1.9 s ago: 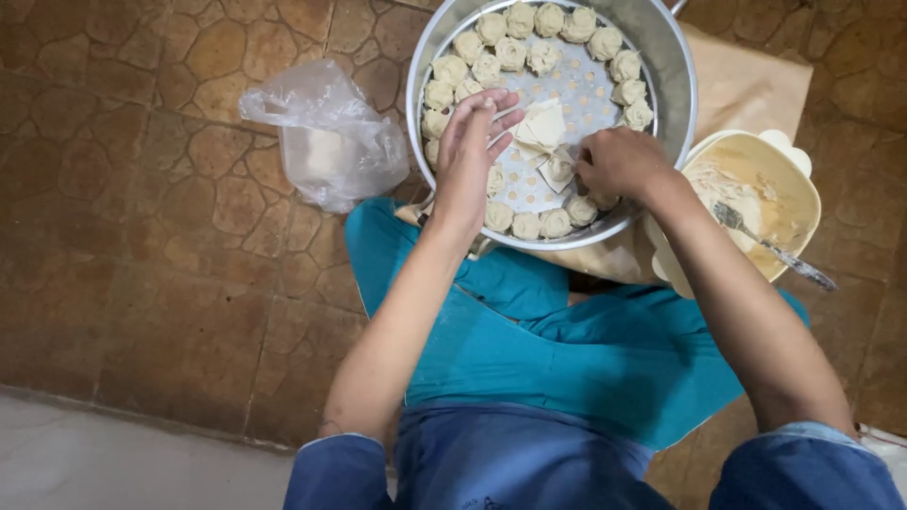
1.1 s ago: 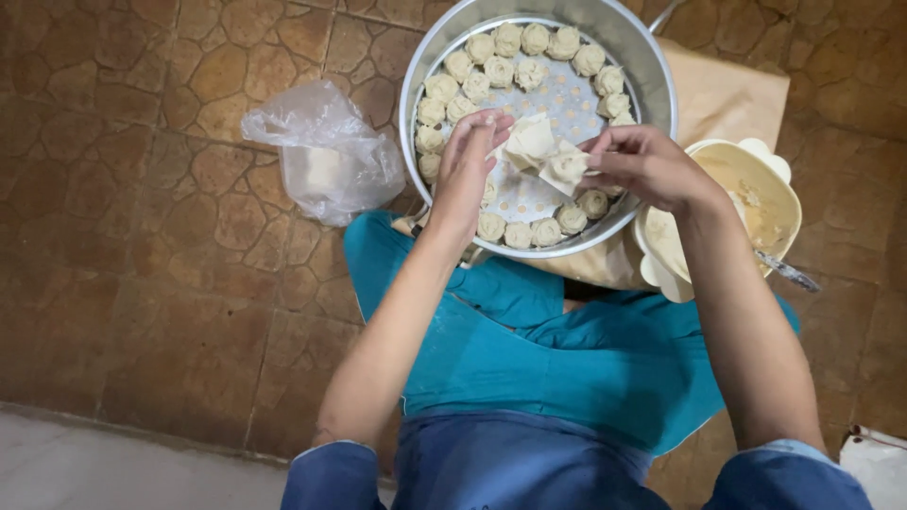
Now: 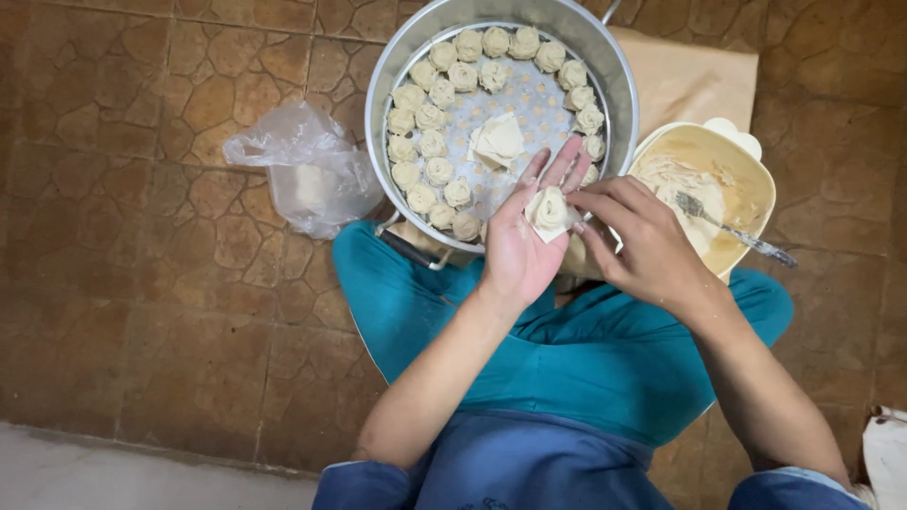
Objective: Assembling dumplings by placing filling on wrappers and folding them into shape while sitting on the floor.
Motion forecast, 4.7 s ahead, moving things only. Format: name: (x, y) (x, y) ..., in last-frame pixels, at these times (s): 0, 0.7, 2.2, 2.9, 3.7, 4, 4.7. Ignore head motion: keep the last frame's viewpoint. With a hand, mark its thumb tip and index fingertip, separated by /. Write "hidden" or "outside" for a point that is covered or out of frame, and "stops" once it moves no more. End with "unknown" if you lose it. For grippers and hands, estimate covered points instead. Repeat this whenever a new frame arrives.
dumpling with square wrapper: (548, 213) (526, 210) (563, 202) (563, 199) (563, 198) (566, 203) (613, 257)
metal fork: (734, 231) (734, 231) (725, 197) (718, 208) (726, 211) (746, 210) (724, 270)
left hand: (538, 181)/(552, 147) (493, 168)/(535, 147) (543, 154)/(585, 148) (542, 151)/(586, 146) (542, 152)/(590, 147) (545, 156)/(593, 152) (599, 192)/(671, 211)
right hand: (574, 222)/(562, 197) (738, 223)/(747, 190) (749, 188)/(770, 209) (731, 199)/(753, 227) (753, 218)/(749, 212) (777, 220)/(780, 224) (756, 269)/(749, 273)

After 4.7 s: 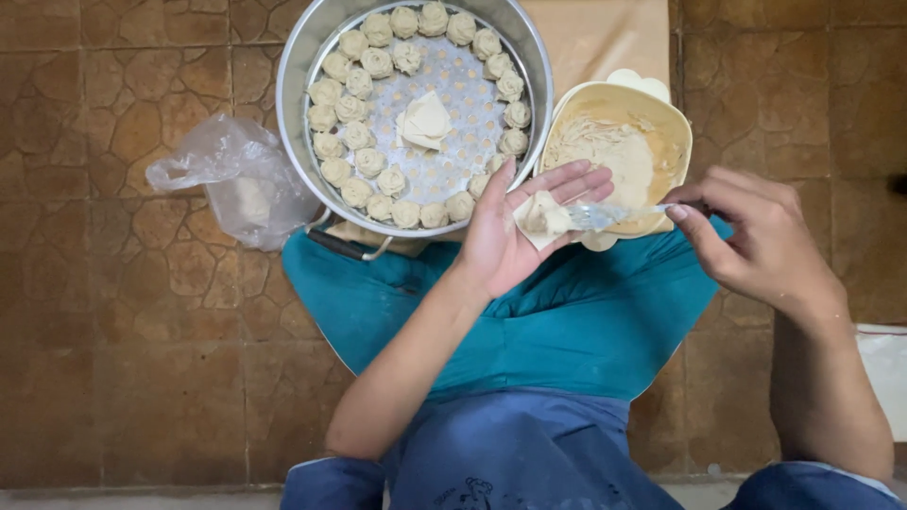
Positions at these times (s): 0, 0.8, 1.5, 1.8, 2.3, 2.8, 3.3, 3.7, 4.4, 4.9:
dumpling with square wrapper: (540, 218) (539, 238) (536, 235) (534, 235) (533, 235) (537, 236) (538, 236) (545, 233) (548, 229) (553, 237)
metal fork: (638, 213) (628, 234) (626, 229) (624, 225) (647, 229) (661, 238) (658, 246) (664, 244) (659, 248) (672, 256)
left hand: (512, 156)/(589, 163) (513, 173)/(591, 184) (511, 187)/(542, 152) (508, 189)/(562, 171) (516, 189)/(554, 160) (505, 192)/(547, 159) (507, 199)/(547, 162) (508, 202)/(547, 156) (515, 210)/(550, 161) (520, 212)/(564, 167)
right hand: (673, 207)/(670, 212) (674, 221)/(678, 245) (657, 217)/(666, 237) (653, 216)/(661, 231) (696, 211)/(692, 235) (727, 229)/(716, 239) (712, 246)/(704, 252) (723, 240)/(712, 258) (716, 243)/(707, 260) (735, 257)/(720, 270)

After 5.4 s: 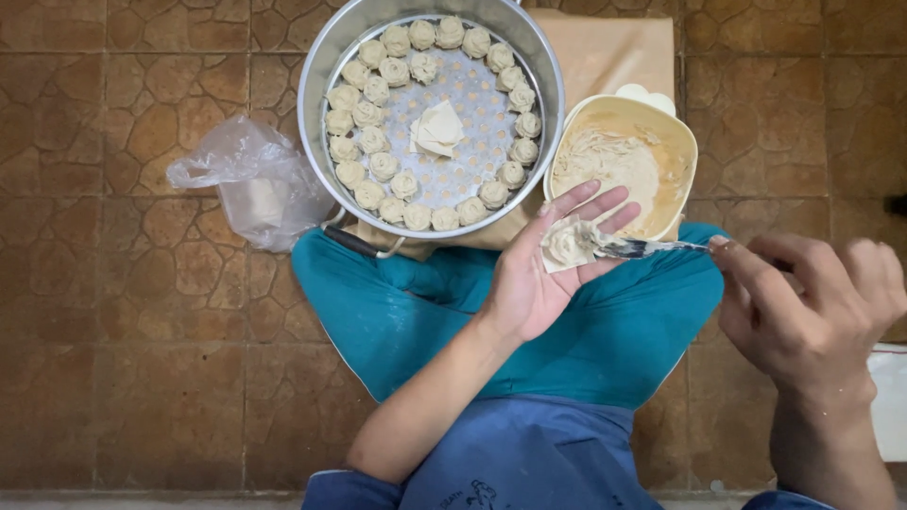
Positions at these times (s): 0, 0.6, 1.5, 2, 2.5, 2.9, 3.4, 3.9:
metal fork: (672, 246) (683, 268) (683, 260) (681, 248) (685, 248) (668, 252) (664, 258) (675, 259)
left hand: (555, 206)/(600, 182) (544, 211)/(588, 189) (559, 216)/(594, 190) (558, 220)/(605, 200) (546, 215)/(594, 192) (544, 212)/(590, 190) (540, 211)/(577, 190) (538, 212)/(572, 185)
right hand: (734, 237)/(717, 252) (749, 270)/(728, 278) (736, 258)/(723, 268) (723, 244)/(716, 253) (727, 253)/(714, 255) (720, 251)/(694, 250) (717, 261)/(689, 257) (720, 259)/(709, 266)

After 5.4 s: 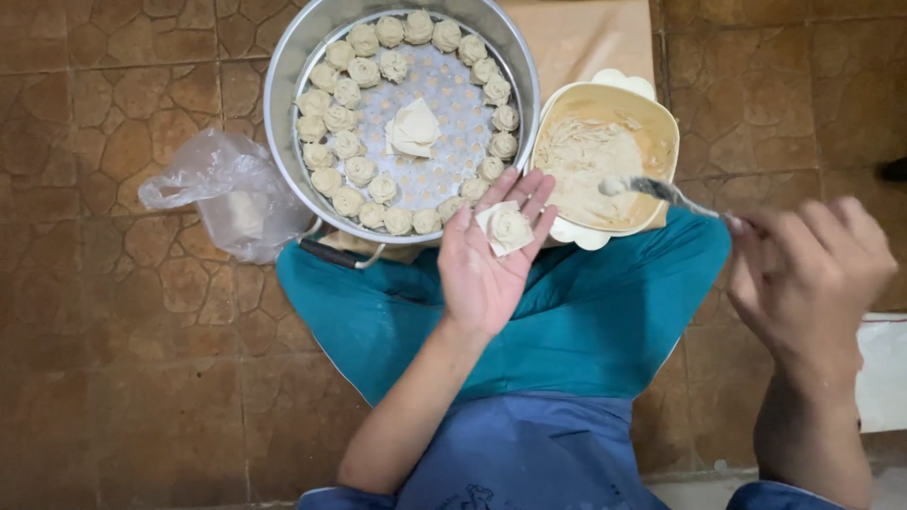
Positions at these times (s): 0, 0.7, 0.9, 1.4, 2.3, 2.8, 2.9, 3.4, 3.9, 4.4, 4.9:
dumpling with square wrapper: (506, 228) (499, 220) (501, 218) (501, 218) (533, 241) (532, 244) (530, 245) (530, 246) (529, 240) (523, 241) (513, 238)
metal fork: (689, 204) (621, 166) (616, 167) (619, 168) (628, 231) (613, 225) (613, 230) (625, 232) (620, 229) (615, 231) (629, 245)
left hand: (466, 204)/(514, 171) (464, 193)/(509, 167) (465, 194)/(509, 168) (468, 194)/(512, 172) (496, 203)/(557, 190) (492, 205)/(563, 198) (501, 208)/(564, 198) (510, 221)/(554, 201) (505, 216)/(543, 188) (503, 217)/(544, 185) (488, 216)/(530, 178)
right hand: (736, 212)/(741, 222) (647, 162)/(655, 181) (641, 164)/(648, 176) (644, 167)/(645, 170) (658, 227)/(658, 233) (653, 206)/(662, 234) (664, 213)/(657, 240) (667, 219)/(689, 256) (661, 217)/(666, 244) (654, 216)/(659, 242) (666, 235)/(667, 258)

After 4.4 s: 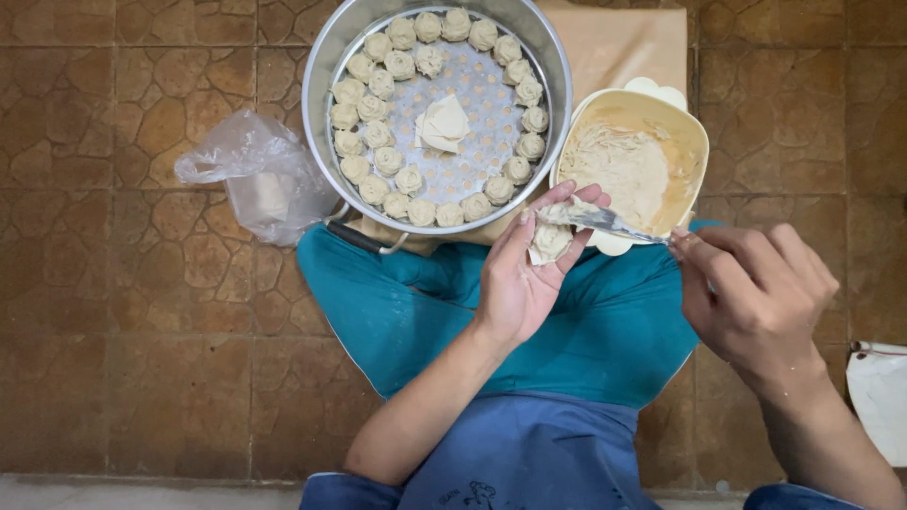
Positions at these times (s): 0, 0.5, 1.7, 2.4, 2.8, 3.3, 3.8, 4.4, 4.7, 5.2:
metal fork: (642, 235) (656, 250) (663, 255) (660, 269) (665, 267) (657, 281) (658, 275) (658, 284) (652, 284) (650, 281)
left hand: (532, 212)/(574, 184) (517, 210)/(561, 177) (529, 216)/(561, 180) (515, 226)/(555, 182) (523, 213)/(562, 187) (521, 217)/(562, 188) (519, 222)/(554, 177) (516, 212)/(555, 186) (510, 216)/(549, 189) (507, 209)/(542, 187)
right hand: (683, 223)/(687, 249) (695, 242)/(694, 265) (714, 260)/(697, 262) (710, 268)/(708, 284) (720, 269)/(710, 277) (699, 283)/(693, 291) (708, 282)/(696, 278) (713, 296)/(686, 289) (701, 295)/(683, 287) (685, 297)/(680, 281)

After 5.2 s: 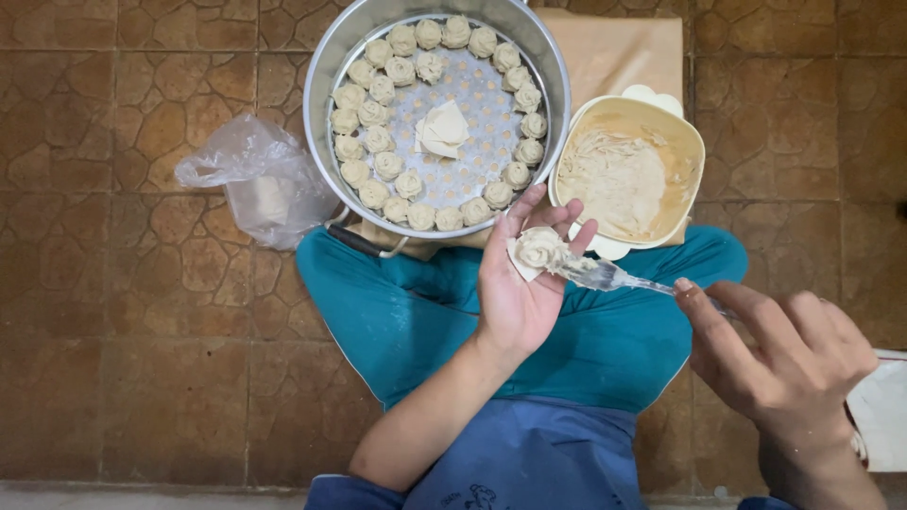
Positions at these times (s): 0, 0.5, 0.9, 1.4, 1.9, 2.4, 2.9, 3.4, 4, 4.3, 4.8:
left hand: (506, 213)/(540, 191) (520, 219)/(540, 191) (524, 232)/(553, 178) (522, 229)/(541, 194) (529, 226)/(541, 193) (530, 227)/(536, 197) (525, 216)/(550, 191) (522, 226)/(533, 193) (531, 231)/(534, 192) (519, 235)/(549, 185) (520, 226)/(530, 183)
right hand: (683, 300)/(678, 284) (690, 285)/(683, 287) (691, 277)/(684, 284) (687, 303)/(670, 284) (690, 289)/(674, 276) (692, 294)/(673, 276) (694, 282)/(667, 274) (707, 298)/(673, 286) (703, 294)/(675, 280) (694, 287)/(681, 281) (676, 293)/(672, 281)

